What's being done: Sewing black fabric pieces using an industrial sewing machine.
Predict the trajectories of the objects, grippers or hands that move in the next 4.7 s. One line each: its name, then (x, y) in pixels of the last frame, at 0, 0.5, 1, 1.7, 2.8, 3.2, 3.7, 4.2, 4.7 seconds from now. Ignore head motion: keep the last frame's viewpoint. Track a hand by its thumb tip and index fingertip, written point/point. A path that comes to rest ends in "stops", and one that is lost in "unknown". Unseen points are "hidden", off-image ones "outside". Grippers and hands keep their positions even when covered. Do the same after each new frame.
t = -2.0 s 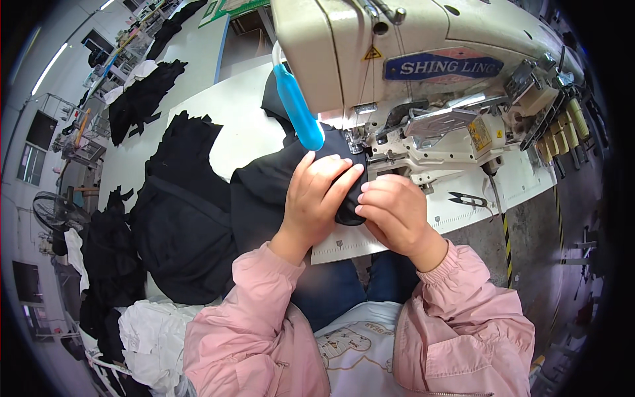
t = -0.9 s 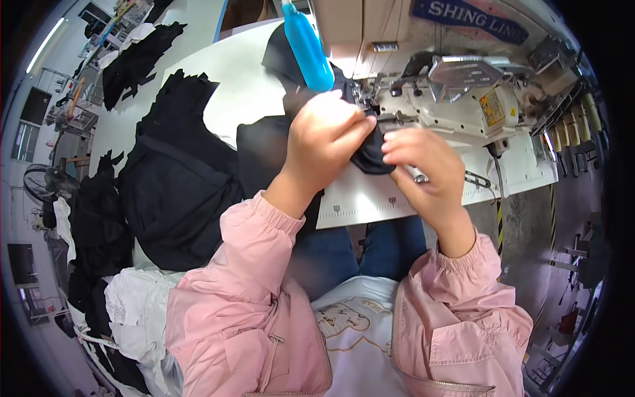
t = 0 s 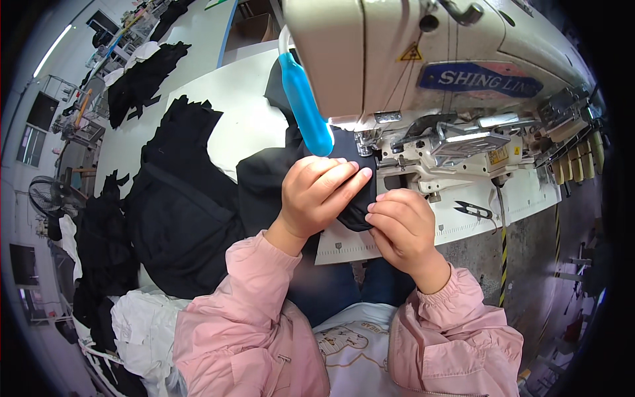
black fabric garment piece: (303, 167) (301, 167) (298, 163) (307, 179) (312, 183) (300, 181) (297, 191) (305, 170) (301, 164)
left hand: (350, 190)/(366, 172) (349, 187)/(368, 170) (345, 180)/(371, 169) (310, 240)/(328, 229) (337, 254)/(352, 252) (356, 188)/(371, 165) (358, 164)/(355, 156) (358, 185)/(371, 173) (355, 184)/(370, 171)
right hand: (372, 226)/(373, 218) (374, 218)/(374, 208) (374, 206)/(372, 196) (363, 204)/(358, 196) (363, 228)/(357, 217) (377, 213)/(374, 202) (390, 161)/(386, 154) (369, 229)/(367, 222) (367, 224)/(366, 216)

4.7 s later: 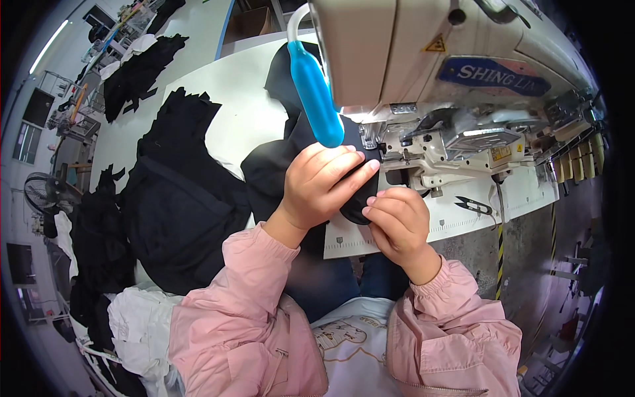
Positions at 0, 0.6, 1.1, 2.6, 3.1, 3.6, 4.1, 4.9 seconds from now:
black fabric garment piece: (303, 157) (302, 159) (302, 160) (308, 172) (316, 175) (303, 173) (304, 168) (307, 162)
left hand: (358, 178)/(373, 164) (351, 177)/(373, 163) (352, 174)/(366, 166) (315, 227)/(309, 213) (341, 242)/(344, 230) (354, 159)/(362, 147) (365, 174)/(374, 162) (356, 180)/(374, 164)
right hand: (369, 219)/(368, 210) (374, 206)/(371, 196) (375, 192)/(372, 182) (350, 196)/(344, 191) (369, 229)/(364, 214) (392, 162)/(392, 151) (388, 202)/(386, 195) (373, 216)/(374, 208)

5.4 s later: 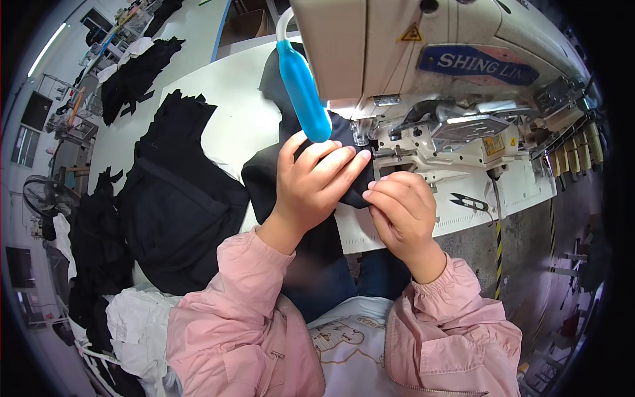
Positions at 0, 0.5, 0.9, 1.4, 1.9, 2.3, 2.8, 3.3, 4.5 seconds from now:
black fabric garment piece: (300, 159) (298, 159) (300, 157) (300, 161) (303, 180) (303, 181) (302, 165) (304, 179) (307, 162)
left hand: (347, 174)/(366, 155) (350, 173)/(362, 160) (345, 171)/(353, 162) (312, 198)/(323, 186) (284, 223)/(282, 201) (298, 248)/(298, 235) (344, 191)/(363, 166) (352, 154)/(356, 146) (344, 175)/(367, 158)
right hand: (371, 203)/(370, 194) (371, 194)/(369, 183) (372, 181)/(367, 171) (367, 178)/(359, 171) (345, 199)/(336, 189) (337, 198)/(339, 193) (365, 222)/(361, 209) (385, 157)/(379, 146) (372, 203)/(369, 194)

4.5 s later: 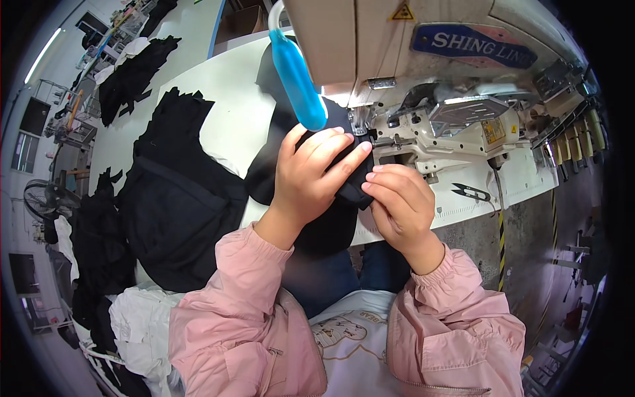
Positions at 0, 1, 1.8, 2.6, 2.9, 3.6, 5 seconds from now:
black fabric garment piece: (306, 154) (307, 154) (307, 163) (301, 172) (299, 171) (307, 152) (307, 151)
left hand: (344, 166)/(366, 148) (333, 158)/(348, 144) (299, 225)/(317, 219) (335, 146)/(355, 130) (338, 146)/(357, 132) (343, 176)/(363, 155) (346, 160)/(355, 148)
right hand: (372, 194)/(369, 184) (371, 168)/(364, 155) (350, 177)/(337, 174) (378, 145)/(372, 133) (379, 144)/(374, 134) (362, 198)/(359, 190) (373, 175)/(368, 161)

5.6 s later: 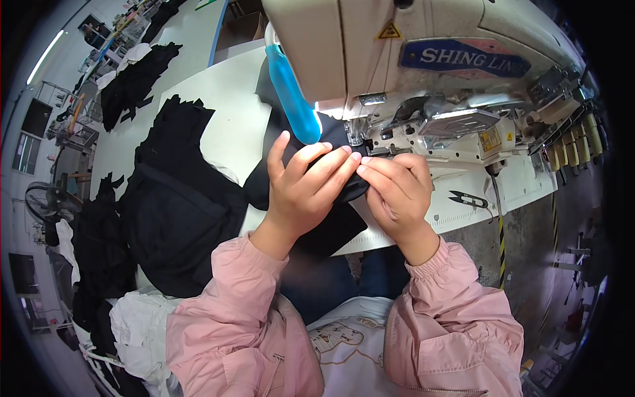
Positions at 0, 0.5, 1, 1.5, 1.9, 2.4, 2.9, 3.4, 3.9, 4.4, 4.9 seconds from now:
black fabric garment piece: (306, 161) (304, 159) (307, 161) (288, 165) (287, 163) (281, 161) (281, 165) (277, 158) (286, 157) (296, 176) (298, 169)
left hand: (344, 173)/(354, 159) (343, 172)/(353, 160) (286, 194)/(301, 175) (254, 246)/(232, 204) (296, 208)/(294, 183) (292, 198)/(294, 179) (299, 227)/(304, 213) (302, 216)/(295, 210) (345, 198)/(359, 181) (338, 153)/(351, 142) (354, 157)/(354, 150)
right hand: (370, 180)/(363, 168) (371, 175)/(364, 164) (358, 178)/(351, 168) (339, 188)/(336, 185) (336, 193)/(336, 186) (334, 191)/(322, 178) (335, 190)/(327, 184) (335, 194)/(331, 190) (366, 219)/(361, 206) (383, 155)/(380, 147) (380, 167)/(378, 159)

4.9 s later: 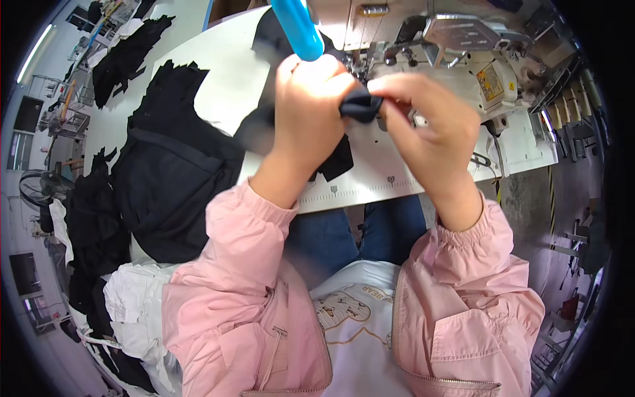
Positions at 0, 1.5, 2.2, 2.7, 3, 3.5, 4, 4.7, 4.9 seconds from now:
black fabric garment piece: (296, 109) (299, 102) (303, 105) (292, 113) (293, 112) (287, 114) (282, 113) stops
left hand: (354, 100)/(354, 92) (341, 115)/(361, 101) (326, 119)/(349, 103) (277, 188)/(280, 155) (325, 175)/(301, 126) (289, 153)/(293, 137) (288, 160)/(303, 154) (299, 153)/(287, 157) (307, 158)/(292, 158)
right hand: (383, 103)/(380, 91) (372, 152)/(368, 138) (366, 133)/(363, 120) (336, 150)/(332, 139) (309, 156)/(322, 145) (329, 136)/(327, 121) (329, 134)/(322, 125) (326, 135)/(325, 132) (328, 135)/(326, 133)

